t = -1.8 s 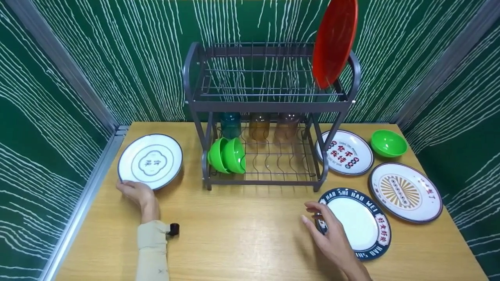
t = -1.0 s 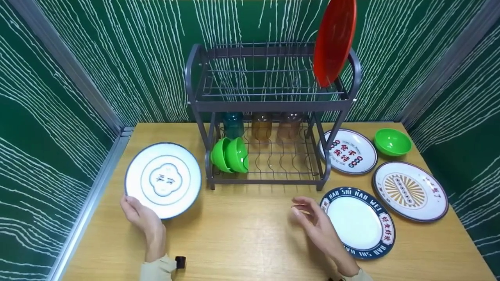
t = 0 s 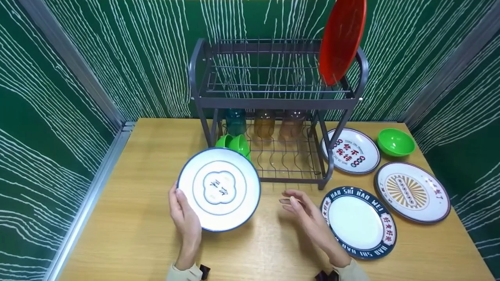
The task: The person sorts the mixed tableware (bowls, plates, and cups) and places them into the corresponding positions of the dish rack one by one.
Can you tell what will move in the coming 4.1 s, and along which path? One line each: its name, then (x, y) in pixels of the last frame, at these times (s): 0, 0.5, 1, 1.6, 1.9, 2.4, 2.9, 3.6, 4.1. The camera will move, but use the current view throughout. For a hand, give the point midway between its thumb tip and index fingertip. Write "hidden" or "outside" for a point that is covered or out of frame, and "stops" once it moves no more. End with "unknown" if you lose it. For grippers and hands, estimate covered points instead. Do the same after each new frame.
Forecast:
white plate with thin blue rim and flower emblem: (219, 189) (240, 194) (256, 199) (260, 199) (262, 198) (273, 190) (283, 184) (298, 172) (316, 155)
left hand: (189, 184) (211, 184) (228, 184) (232, 184) (234, 181) (221, 171) (214, 160) (210, 154) (216, 157)
right hand: (299, 193) (294, 189) (298, 189) (297, 189) (301, 187) (313, 183) (323, 178) (340, 171) (360, 157)

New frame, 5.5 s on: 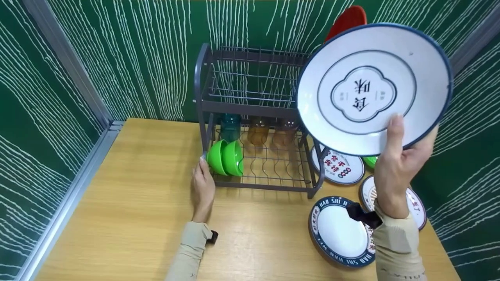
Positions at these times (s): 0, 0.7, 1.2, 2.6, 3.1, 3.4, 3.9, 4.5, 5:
white plate with thin blue rim and flower emblem: (370, 91) (380, 67) (384, 51) (347, 47) (335, 51) stops
right hand: (422, 105) (428, 83) (433, 68) (373, 47) (360, 45) (358, 43) (354, 37) (360, 34) (355, 40)

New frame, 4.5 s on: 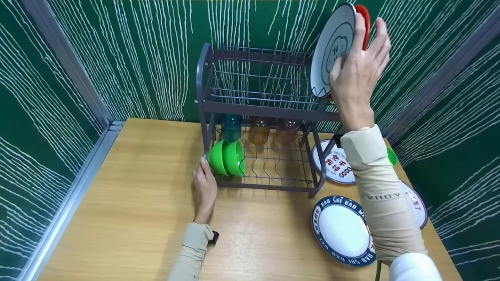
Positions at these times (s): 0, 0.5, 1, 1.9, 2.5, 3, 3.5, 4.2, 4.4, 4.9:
right hand: (362, 33) (357, 40) (365, 55) (396, 114) (407, 146) (402, 172) (398, 194) (384, 215) (381, 218) (380, 223)

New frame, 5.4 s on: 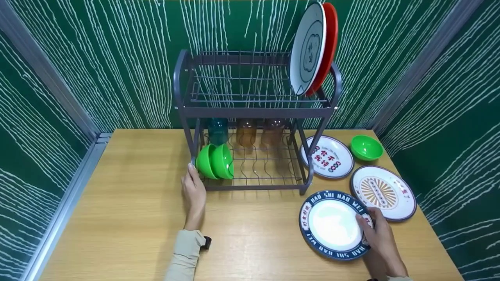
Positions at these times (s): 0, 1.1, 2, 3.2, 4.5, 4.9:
plate with wide navy lettered rim: (335, 225) (326, 223) (311, 217) (294, 218) (299, 210) (300, 206)
left hand: (206, 169) (196, 165) (230, 166) (282, 189) (290, 194) (293, 193)
right hand: (373, 208) (364, 202) (351, 195) (332, 196) (328, 206) (325, 210)

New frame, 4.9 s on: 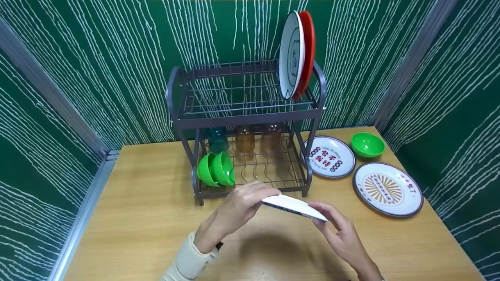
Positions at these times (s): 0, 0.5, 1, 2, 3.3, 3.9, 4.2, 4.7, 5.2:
plate with wide navy lettered rim: (290, 206) (286, 188) (271, 169) (259, 89) (260, 67) (266, 63) stops
left hand: (286, 195) (286, 183) (280, 167) (273, 88) (275, 67) (280, 60) (284, 56) (279, 56) (279, 54)
right hand: (323, 210) (322, 207) (325, 205) (328, 208) (338, 207) (342, 207) (344, 207) (348, 209) (349, 210)

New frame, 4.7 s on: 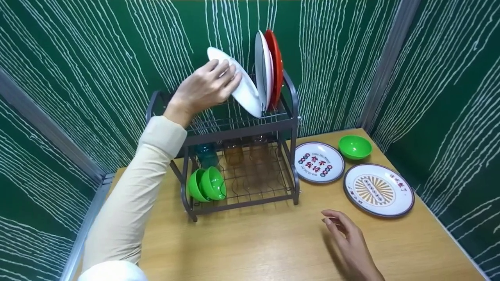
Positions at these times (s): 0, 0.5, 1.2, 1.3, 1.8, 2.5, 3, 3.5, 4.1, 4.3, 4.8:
plate with wide navy lettered rim: (236, 82) (235, 80) (247, 75) (247, 75) (249, 74) (258, 73) (259, 76) (256, 74) (252, 72) stops
left hand: (246, 74) (245, 72) (252, 53) (251, 53) (249, 48) (266, 51) (272, 47) (263, 46) (252, 72) (253, 85) (259, 111)
right hand: (335, 214) (336, 215) (337, 214) (339, 215) (337, 216) (348, 211) (372, 202) (400, 193) (413, 189) (413, 190) (417, 198)

